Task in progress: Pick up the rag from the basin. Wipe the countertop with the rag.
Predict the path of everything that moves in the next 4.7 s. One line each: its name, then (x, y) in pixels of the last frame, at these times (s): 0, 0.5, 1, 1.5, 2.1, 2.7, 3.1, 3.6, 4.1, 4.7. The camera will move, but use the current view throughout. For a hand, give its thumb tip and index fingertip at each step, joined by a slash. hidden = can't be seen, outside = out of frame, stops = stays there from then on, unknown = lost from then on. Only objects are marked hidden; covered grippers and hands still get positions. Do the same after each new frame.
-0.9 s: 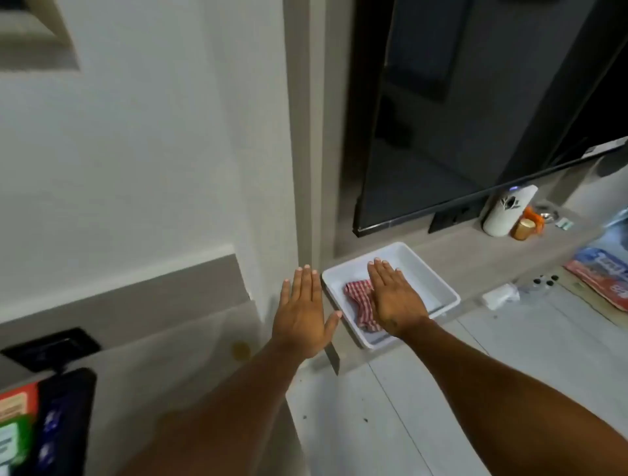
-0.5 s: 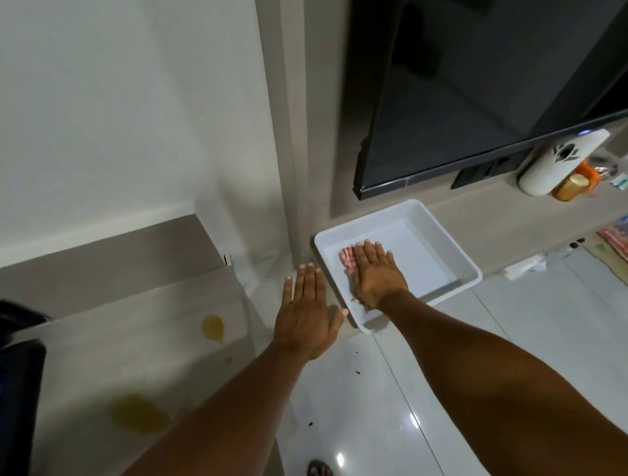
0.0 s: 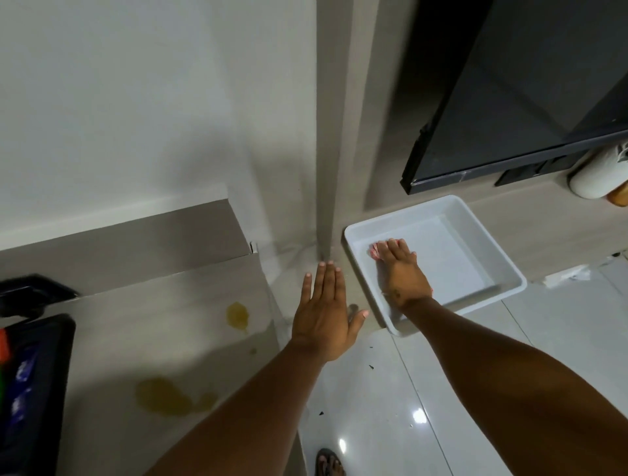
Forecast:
red and white checkered rag: (387, 264) (344, 284) outside outside (181, 474) outside (249, 464) (243, 396) (232, 341) (206, 301)
left hand: (365, 308)/(337, 266) (301, 374)/(270, 316) outside outside outside outside outside outside outside outside
right hand: (383, 277)/(382, 240) (351, 302)/(332, 255) outside outside (158, 467)/(179, 426) outside/(199, 453) (235, 453)/(248, 413) (234, 393)/(234, 369) (226, 346)/(222, 320) (203, 306)/(200, 285)

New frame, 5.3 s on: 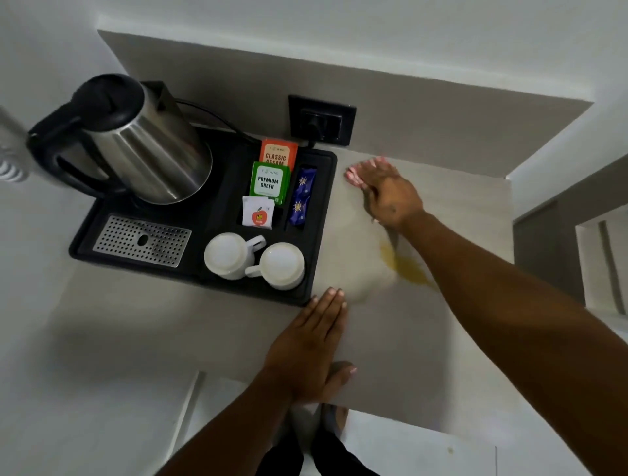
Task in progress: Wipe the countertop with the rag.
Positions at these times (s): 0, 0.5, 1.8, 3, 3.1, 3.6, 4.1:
red and white checkered rag: (372, 180) (432, 215) (431, 253) (415, 350) (365, 365) (473, 375) (516, 325)
left hand: (352, 364)/(343, 302) (352, 363)/(340, 303) (342, 370)/(323, 316) (330, 405)/(310, 327) (329, 407)/(310, 328) (343, 405)/(328, 328) (425, 350)/(405, 284)
right hand: (366, 187)/(354, 165) (425, 221)/(413, 202) (419, 265)/(409, 236) (401, 359)/(397, 325) (351, 372)/(352, 337) (456, 365)/(467, 336) (485, 350)/(505, 293)

